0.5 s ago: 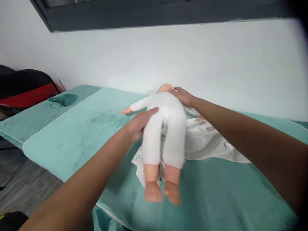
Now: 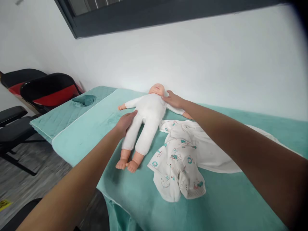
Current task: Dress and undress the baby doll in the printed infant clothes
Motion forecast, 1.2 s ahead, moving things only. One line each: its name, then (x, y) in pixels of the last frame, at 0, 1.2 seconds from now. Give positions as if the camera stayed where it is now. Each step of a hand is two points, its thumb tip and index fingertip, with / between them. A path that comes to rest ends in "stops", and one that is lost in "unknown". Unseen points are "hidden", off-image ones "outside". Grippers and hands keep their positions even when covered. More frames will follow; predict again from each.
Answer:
white infant clothes with teal print: (185, 157) (296, 225)

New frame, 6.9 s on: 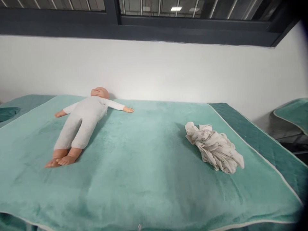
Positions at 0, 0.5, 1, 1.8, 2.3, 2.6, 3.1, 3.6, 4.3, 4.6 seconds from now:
cream printed baby shirt: (208, 143) (208, 143) (201, 140) (169, 145) (139, 136) (141, 142) (145, 143) (145, 144) (144, 144) (147, 142)
cream printed baby pants: (221, 154) (221, 154) (213, 153) (193, 171) (227, 150) (208, 163) (210, 153) (221, 159) (212, 152) (224, 160)

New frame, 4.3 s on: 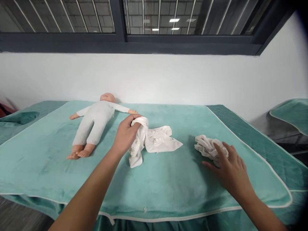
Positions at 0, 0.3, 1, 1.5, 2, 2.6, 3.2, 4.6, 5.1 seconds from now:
cream printed baby shirt: (148, 138) (151, 134) (159, 127) (151, 129) (150, 134) (148, 139) (150, 131) (155, 132) (156, 131)
cream printed baby pants: (209, 148) (220, 149) stops
left hand: (140, 122)/(144, 118) (149, 116)/(155, 115) (127, 112)/(134, 107) (114, 116)/(124, 110) (113, 112)/(110, 117) (140, 129)/(142, 128) (144, 118)/(138, 114) unknown
right hand: (206, 159)/(214, 144) (176, 145)/(179, 131) (168, 108)/(170, 118) (187, 112)/(180, 109) (191, 113)/(186, 112) (154, 127)/(156, 125) (157, 120)/(158, 115) (186, 127)/(189, 126) (193, 116)/(192, 114)

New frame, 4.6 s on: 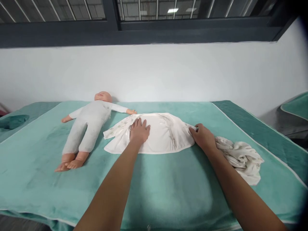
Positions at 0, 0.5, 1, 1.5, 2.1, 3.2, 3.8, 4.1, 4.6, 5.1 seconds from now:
cream printed baby shirt: (156, 133) (157, 133) (157, 133) (157, 133) (157, 133) (154, 135) (151, 136) stops
right hand: (191, 127)/(194, 126) (198, 114)/(196, 112) (191, 116)/(193, 117) (191, 117)/(193, 117) (196, 116)/(195, 114) (150, 124)/(151, 121) (151, 125)/(154, 118) (149, 136)/(152, 127) (139, 143)/(141, 132) (131, 128)/(131, 123)

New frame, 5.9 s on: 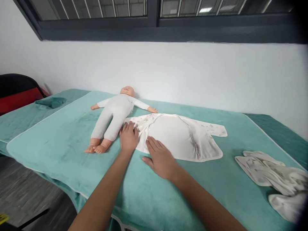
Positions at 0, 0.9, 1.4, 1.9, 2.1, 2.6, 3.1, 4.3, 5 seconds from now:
baby doll: (118, 108) (117, 110) (122, 108) (173, 129) (173, 129) (173, 137) (176, 137) (181, 133) (181, 131)
cream printed baby shirt: (172, 137) (159, 138) (159, 138) (159, 138) (159, 138) (159, 138) (152, 138) stops
left hand: (135, 128)/(136, 123) (107, 116)/(107, 111) (113, 106)/(117, 103) (166, 132)/(158, 119) (166, 132)/(159, 122) (160, 131)/(157, 126) (150, 127)/(149, 121) (152, 123)/(151, 120) (151, 117)/(153, 119)
right hand: (142, 158)/(146, 142) (128, 96)/(134, 98) (128, 88)/(130, 90) unknown

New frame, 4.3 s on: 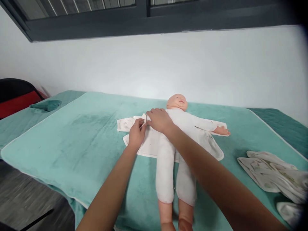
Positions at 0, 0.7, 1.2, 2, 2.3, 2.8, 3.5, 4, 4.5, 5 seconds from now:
baby doll: (176, 135) (177, 133) (169, 131) (175, 135) (175, 135) (175, 135) (175, 135) (175, 135) (175, 135) (171, 131)
cream printed baby shirt: (149, 141) (149, 139) (145, 133) (157, 132) (154, 133) (157, 131) (156, 130) stops
left hand: (146, 124)/(146, 121) (145, 118)/(148, 119) (160, 110)/(161, 114) (156, 150)/(155, 158) (149, 151)/(150, 160) (146, 150)/(147, 156) (122, 127)/(126, 117) (117, 126)/(120, 117) (115, 128)/(120, 118) (114, 127)/(118, 118)
right hand: (150, 119)/(149, 116) (192, 116)/(193, 116) (181, 119)/(182, 115) (183, 114)/(180, 112) (159, 110)/(159, 107) (169, 108)/(167, 105) (170, 108)/(169, 108) (167, 113)/(168, 109) (167, 137)/(162, 124) (209, 121)/(207, 118)

